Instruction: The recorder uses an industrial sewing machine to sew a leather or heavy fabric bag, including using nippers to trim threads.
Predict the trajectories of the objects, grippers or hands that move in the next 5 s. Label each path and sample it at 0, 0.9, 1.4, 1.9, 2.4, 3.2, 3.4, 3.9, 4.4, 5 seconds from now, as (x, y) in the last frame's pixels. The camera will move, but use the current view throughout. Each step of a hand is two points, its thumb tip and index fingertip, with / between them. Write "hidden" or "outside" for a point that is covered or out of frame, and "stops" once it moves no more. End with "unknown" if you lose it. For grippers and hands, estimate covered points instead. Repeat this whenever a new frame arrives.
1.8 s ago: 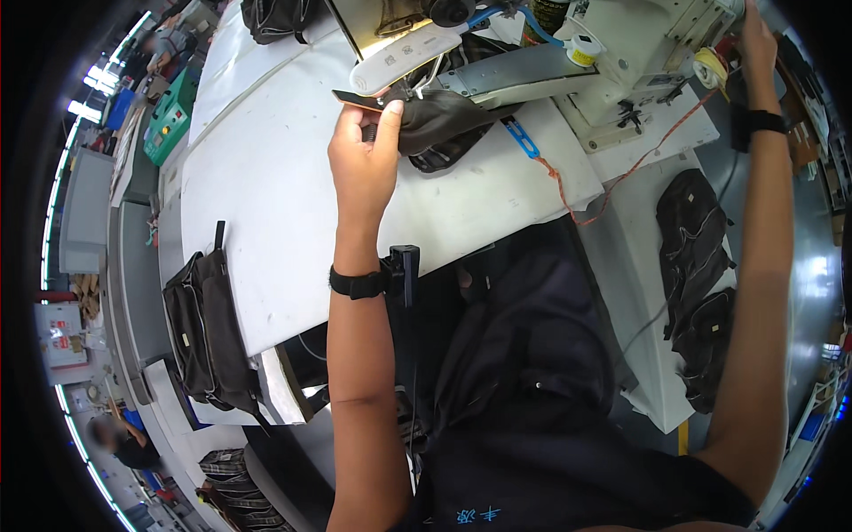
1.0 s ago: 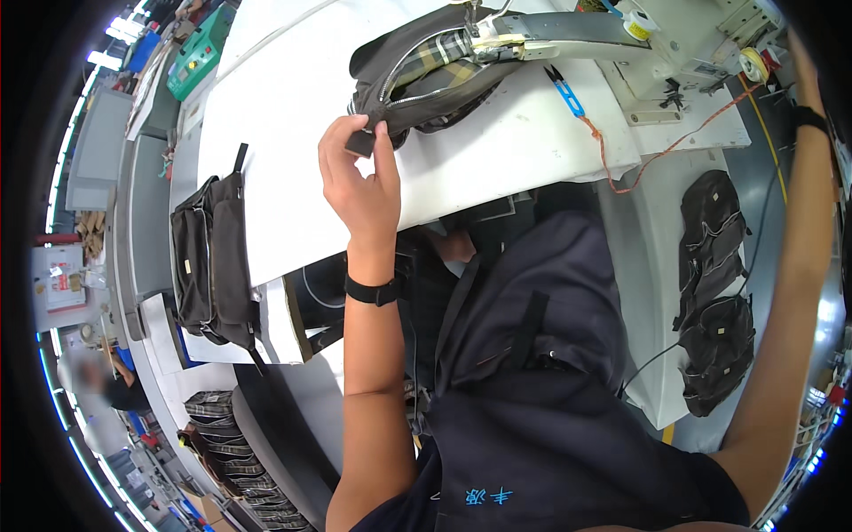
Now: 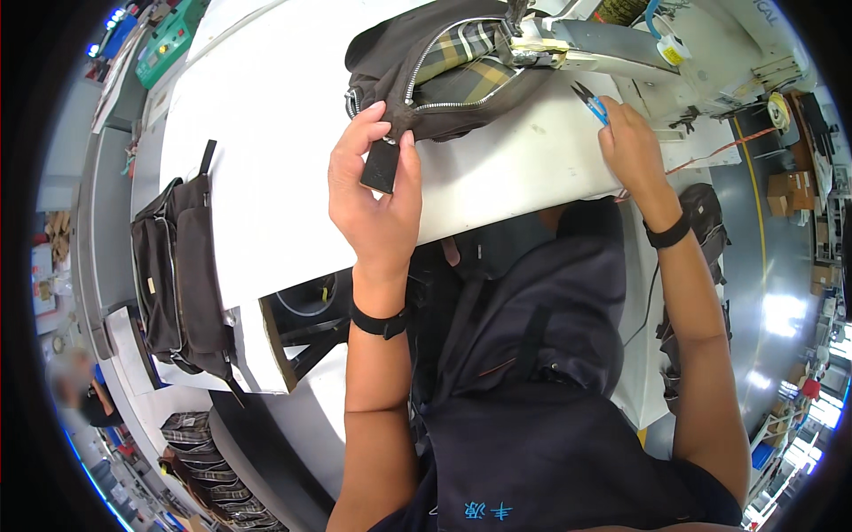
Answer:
dark brown bag with plaid lining: (437, 72) (431, 68) (428, 82) (376, 140) (372, 150) (361, 177) (359, 179) (370, 209) (374, 220) (370, 236)
blue thread nippers on orange cord: (594, 105) (563, 103) (529, 102) (586, 98) stops
left hand: (406, 139)/(384, 124) (402, 131)/(378, 115) (382, 134)/(361, 117) (278, 239)/(258, 233) (244, 302)/(283, 272) (260, 302)/(309, 321) (261, 308)/(285, 335) (296, 323)/(332, 361) (291, 329)/(319, 393) (333, 339)/(360, 402)
right hand: (609, 124)/(605, 108) (489, 87)/(475, 58) (545, 116)/(536, 78) (574, 106)/(580, 79) (524, 92)/(518, 83) (464, 105)/(451, 119) (474, 94)/(458, 116) (510, 69)/(491, 73) (512, 67)/(500, 71) (506, 57)/(491, 64)

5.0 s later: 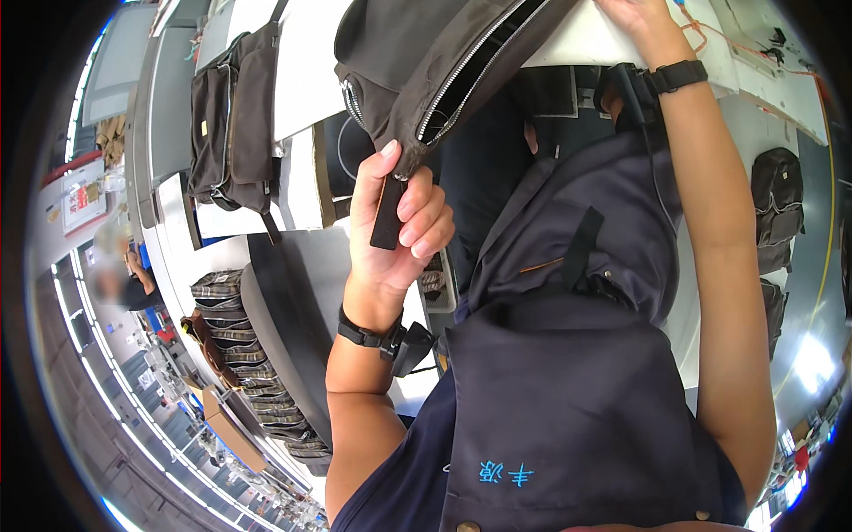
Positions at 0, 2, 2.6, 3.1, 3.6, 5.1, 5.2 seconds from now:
dark brown bag with plaid lining: (439, 56) (457, 43) (459, 46) (462, 24) (451, 9) hidden hidden
left hand: (377, 142)/(389, 216) (411, 152)/(389, 144) (413, 150)/(388, 139) (403, 154)/(368, 144) (372, 140)/(351, 110) unknown

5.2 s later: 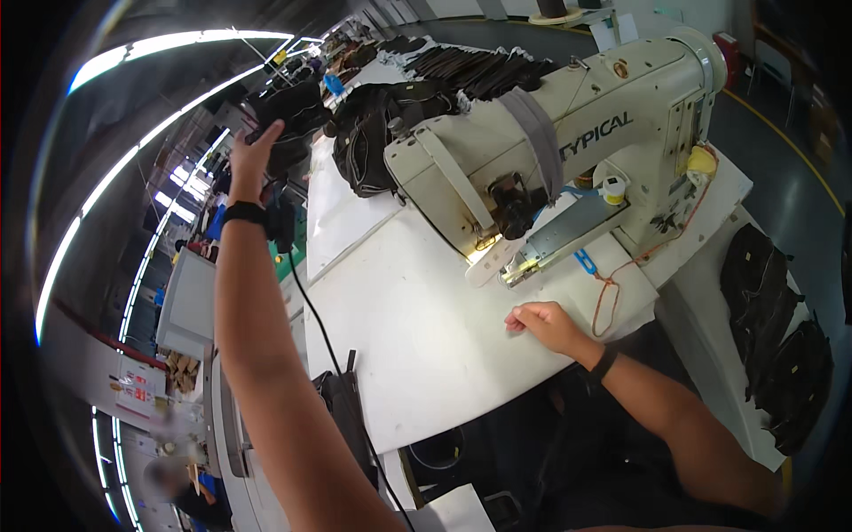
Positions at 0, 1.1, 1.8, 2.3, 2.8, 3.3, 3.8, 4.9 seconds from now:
dark brown bag with plaid lining: (796, 386) (796, 386) (792, 380) (792, 377) (803, 384) (763, 383) (695, 390) (714, 394)
left hand: (281, 127)/(249, 132) (450, 344)/(438, 315) (441, 357)/(419, 330) (441, 357)/(421, 331) (450, 358)/(432, 334) (687, 373)/(694, 357) (688, 395)/(693, 370) (717, 421)/(713, 410)
right hand: (517, 312)/(508, 323) (700, 390)/(700, 378) (798, 376)/(801, 393) (804, 363)/(810, 374) (835, 349)/(833, 356) (801, 351)/(788, 341) (728, 364)/(720, 353) (705, 389)/(689, 380)

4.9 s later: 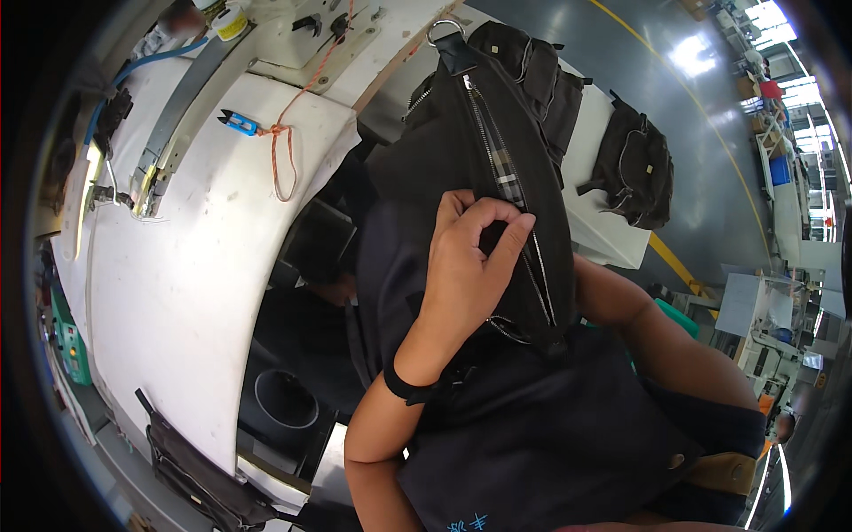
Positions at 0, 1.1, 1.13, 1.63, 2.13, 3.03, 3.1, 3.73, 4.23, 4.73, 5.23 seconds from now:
dark brown bag with plaid lining: (499, 193) (505, 280) (508, 280) (443, 290) (397, 359) (275, 397) (279, 390) (271, 409) (257, 427) (257, 427) (266, 441)
left hand: (531, 227)/(514, 216) (461, 271)/(484, 251) (466, 283)/(493, 265) (460, 353)/(459, 328) (427, 339)/(421, 314) (292, 402)/(293, 383) (287, 404)/(288, 383) (278, 397)/(282, 371) (282, 379)/(277, 356) (276, 383)/(283, 356) (266, 391)/(269, 366)
right hand: (488, 194)/(460, 194) (486, 219)/(450, 216) (485, 219)/(450, 216) (443, 237)/(433, 232) (450, 330)/(420, 310) (335, 388)/(309, 370) (337, 391)/(310, 374) (296, 358)/(306, 381) (289, 344)/(305, 366) (289, 340)/(306, 363) (292, 357)/(300, 375)

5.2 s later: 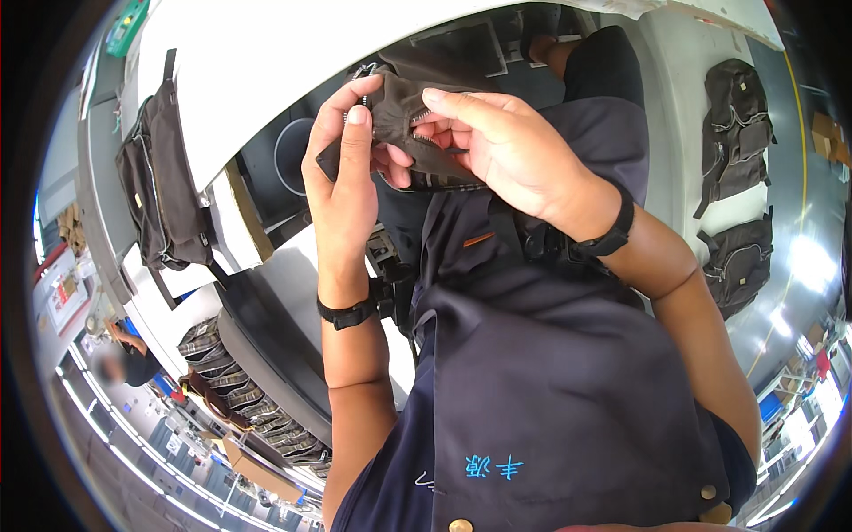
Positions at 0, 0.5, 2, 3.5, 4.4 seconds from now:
dark brown bag with plaid lining: (426, 113) (432, 107) (498, 122) (457, 134) (430, 132)
left hand: (356, 106)/(380, 86) (370, 103)/(398, 70) (485, 181)/(476, 116) (370, 159)/(410, 156) (397, 161)/(423, 178)
right hand: (436, 93)/(417, 120) (468, 112)/(436, 121) (505, 168)/(493, 158) outside (502, 148)/(471, 105)

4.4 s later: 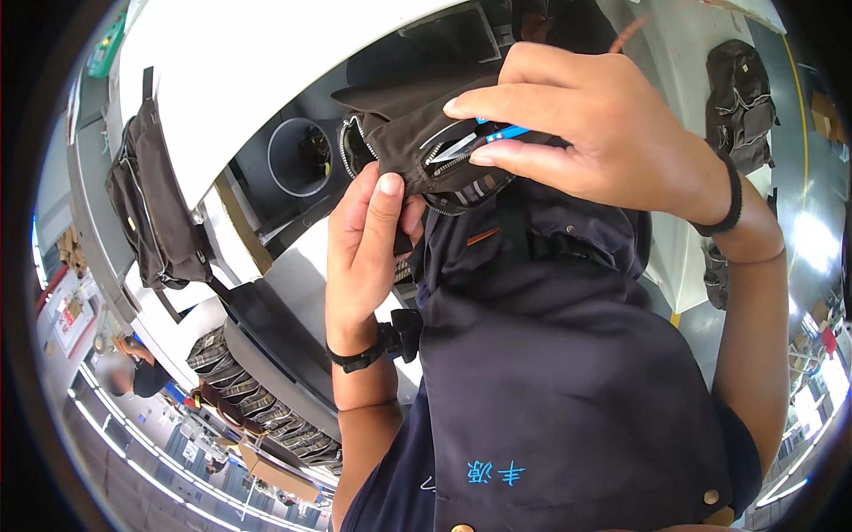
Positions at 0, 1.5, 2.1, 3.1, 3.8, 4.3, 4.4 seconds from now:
blue thread nippers on orange cord: (477, 140) (442, 161) (442, 158) (446, 160) stops
left hand: (390, 170)/(419, 184) (374, 166)/(417, 189) (376, 165)/(419, 185) (385, 169)/(417, 205) unknown
right hand: (503, 150)/(466, 107) (477, 158)/(444, 132) (480, 160)/(460, 137) (490, 162)/(466, 137) (479, 168)/(461, 144) stops

